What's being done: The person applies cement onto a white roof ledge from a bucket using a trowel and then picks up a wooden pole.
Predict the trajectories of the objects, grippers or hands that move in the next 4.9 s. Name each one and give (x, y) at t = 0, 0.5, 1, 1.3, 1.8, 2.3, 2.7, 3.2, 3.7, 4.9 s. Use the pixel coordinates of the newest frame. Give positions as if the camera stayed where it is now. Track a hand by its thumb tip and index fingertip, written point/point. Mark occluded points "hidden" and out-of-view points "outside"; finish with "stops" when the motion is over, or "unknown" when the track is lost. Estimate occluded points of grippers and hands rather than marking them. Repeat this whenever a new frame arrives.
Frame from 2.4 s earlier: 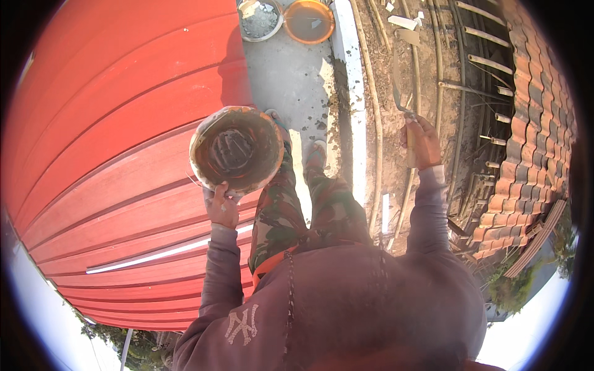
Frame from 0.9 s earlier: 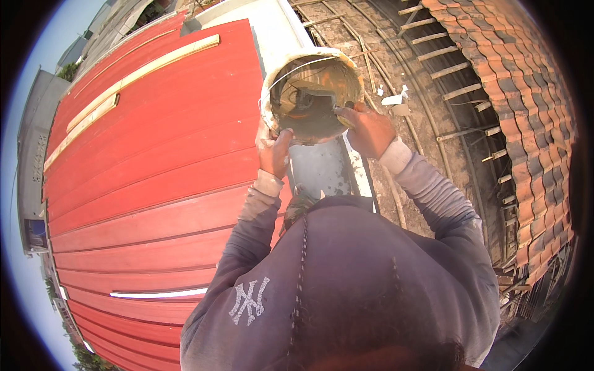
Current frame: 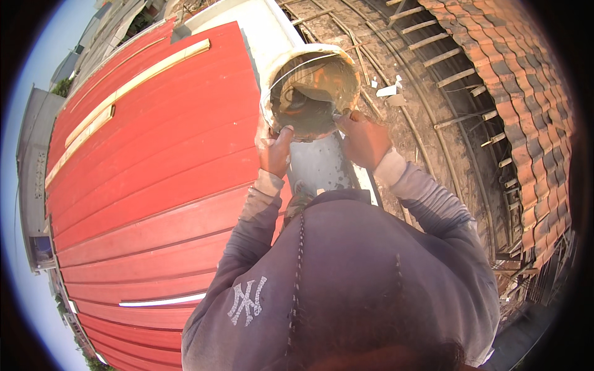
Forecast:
cement-stained orange bucket: (310, 92) (311, 90) (316, 92) (304, 97) (243, 160) (230, 202) (235, 205) (248, 185) (257, 195) (246, 159)
trowel with wooden handle: (322, 101) (322, 102) (336, 105) (306, 115) (308, 133) (299, 151) (333, 132) (315, 118) (304, 110) (304, 110)
left hand: (290, 126)/(281, 105) (297, 128)/(280, 104) (283, 125)/(277, 101) (279, 130)/(275, 117) (234, 179)/(233, 176) (220, 213)/(223, 214) (225, 213)/(229, 214) (236, 194)/(238, 196) (248, 201)/(247, 205) (238, 166)/(238, 169)
right hand: (353, 136)/(340, 117) (339, 135)/(336, 120) (357, 116)/(345, 114) (333, 128)/(318, 124) (320, 151)/(324, 147) (309, 153)/(310, 158) (342, 143)/(343, 147) (319, 128)/(322, 128) (310, 114)/(310, 109) (272, 101)/(278, 102)

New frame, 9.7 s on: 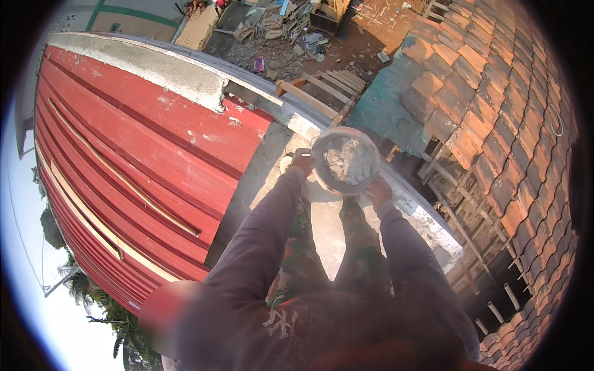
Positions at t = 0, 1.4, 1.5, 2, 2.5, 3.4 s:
long wooden pole: (113, 176) (121, 165) (123, 165) (114, 157) (118, 142) (212, 221)
left hand: (316, 159)/(310, 152) (184, 202)/(177, 213) (184, 202)/(178, 213) (173, 196)/(175, 201) (215, 170)/(236, 163) (90, 190)/(109, 208)
right hand: (371, 183)/(374, 171) (407, 276)/(407, 279) (408, 275)/(408, 278) (365, 219)/(369, 221) (270, 217)/(279, 200) (451, 257)/(467, 254)

